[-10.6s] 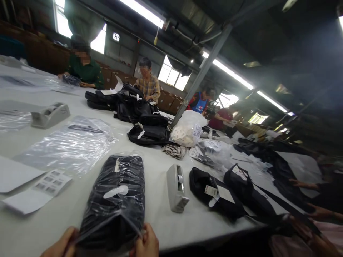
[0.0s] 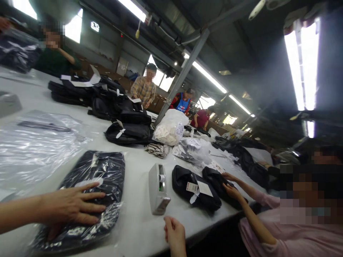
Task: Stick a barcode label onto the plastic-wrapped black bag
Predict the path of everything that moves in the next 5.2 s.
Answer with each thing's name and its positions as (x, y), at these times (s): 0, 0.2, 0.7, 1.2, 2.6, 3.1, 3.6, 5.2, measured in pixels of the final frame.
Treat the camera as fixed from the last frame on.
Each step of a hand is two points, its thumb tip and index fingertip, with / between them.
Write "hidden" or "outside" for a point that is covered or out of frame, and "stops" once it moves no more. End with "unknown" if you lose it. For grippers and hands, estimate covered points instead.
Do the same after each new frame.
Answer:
plastic-wrapped black bag: hidden (86, 197) (84, 195) (85, 195) hidden hidden (92, 193) (88, 187)
right hand: (163, 209)/(162, 220) (129, 208)/(126, 214) (109, 203)/(109, 206) (109, 182)/(115, 186) (170, 182)/(169, 193) (169, 201)/(168, 210) (147, 197)/(148, 208) (102, 174)/(106, 164)

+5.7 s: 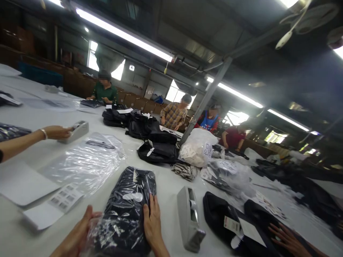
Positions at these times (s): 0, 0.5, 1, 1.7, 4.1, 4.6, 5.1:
plastic-wrapped black bag: (126, 211) (124, 197) (133, 213) (137, 207) (130, 216) stops
sheet of barcode labels: (55, 205) (55, 205) (55, 205) (57, 205) hidden (72, 202) (72, 202)
small barcode label: hidden hidden hidden hidden (129, 225) (152, 186) (143, 179)
left hand: (99, 206)/(106, 214) (137, 201)/(139, 194) (122, 219)/(124, 202) (74, 177)/(70, 173) unknown

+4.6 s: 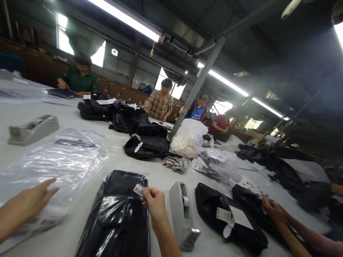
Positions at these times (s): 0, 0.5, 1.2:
small barcode label: (139, 190) (129, 180) (129, 181)
right hand: (143, 186)/(141, 192) (133, 178)/(133, 184) (133, 180)/(132, 184)

